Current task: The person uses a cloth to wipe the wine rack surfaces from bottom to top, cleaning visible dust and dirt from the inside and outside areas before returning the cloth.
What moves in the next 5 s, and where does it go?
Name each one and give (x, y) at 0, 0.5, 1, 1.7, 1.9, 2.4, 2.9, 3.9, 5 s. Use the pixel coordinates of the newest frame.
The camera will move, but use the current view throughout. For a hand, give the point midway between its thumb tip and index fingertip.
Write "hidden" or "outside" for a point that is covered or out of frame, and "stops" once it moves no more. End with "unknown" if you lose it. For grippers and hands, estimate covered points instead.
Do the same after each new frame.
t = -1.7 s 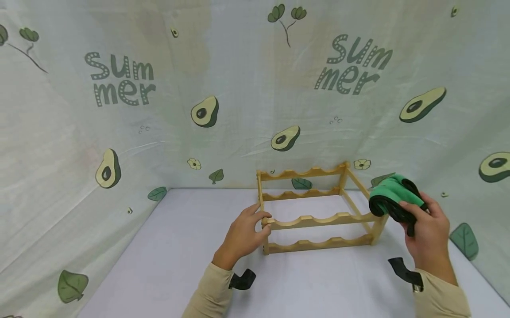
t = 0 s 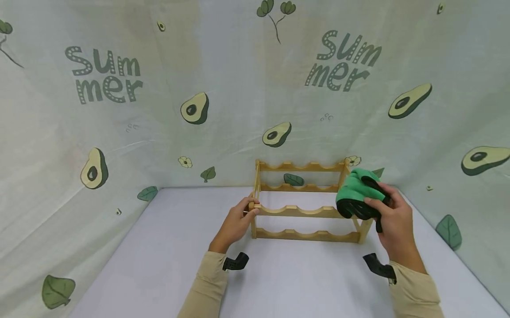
green cloth with black trim: (361, 196) (328, 202) (299, 218) (281, 248) (278, 247) (270, 242) (272, 242) (275, 243) (293, 244)
right hand: (376, 191) (338, 198) (306, 218) (288, 250) (282, 250) (272, 243) (274, 240) (278, 240) (300, 241)

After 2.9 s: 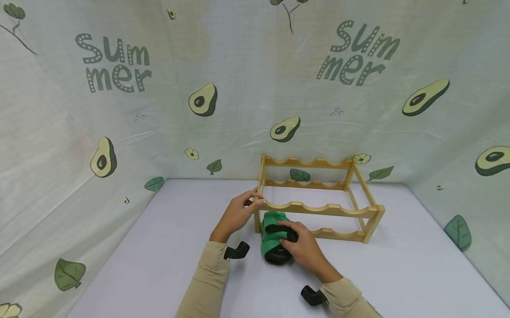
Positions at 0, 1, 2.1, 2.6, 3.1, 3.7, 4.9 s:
green cloth with black trim: (278, 237) (281, 237) (299, 239) (311, 238) (326, 239) (338, 241) (363, 247)
right hand: (280, 235) (284, 235) (307, 236) (322, 236) (336, 236) (352, 238) (375, 244)

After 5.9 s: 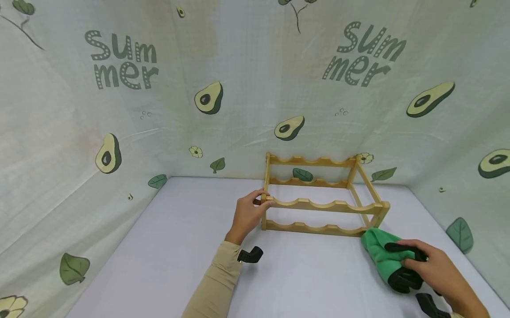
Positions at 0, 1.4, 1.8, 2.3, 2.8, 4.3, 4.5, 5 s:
green cloth with black trim: (392, 259) (392, 227) (390, 224) (383, 235) (380, 241) (336, 214) (324, 214) (295, 212)
right hand: (405, 254) (408, 226) (405, 225) (399, 234) (398, 239) (334, 220) (321, 220) (290, 219)

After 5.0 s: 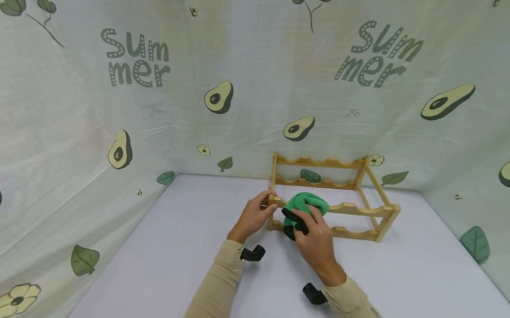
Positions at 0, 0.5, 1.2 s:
green cloth with black trim: (304, 214) (287, 211) hidden
right hand: (298, 220) (283, 217) unknown

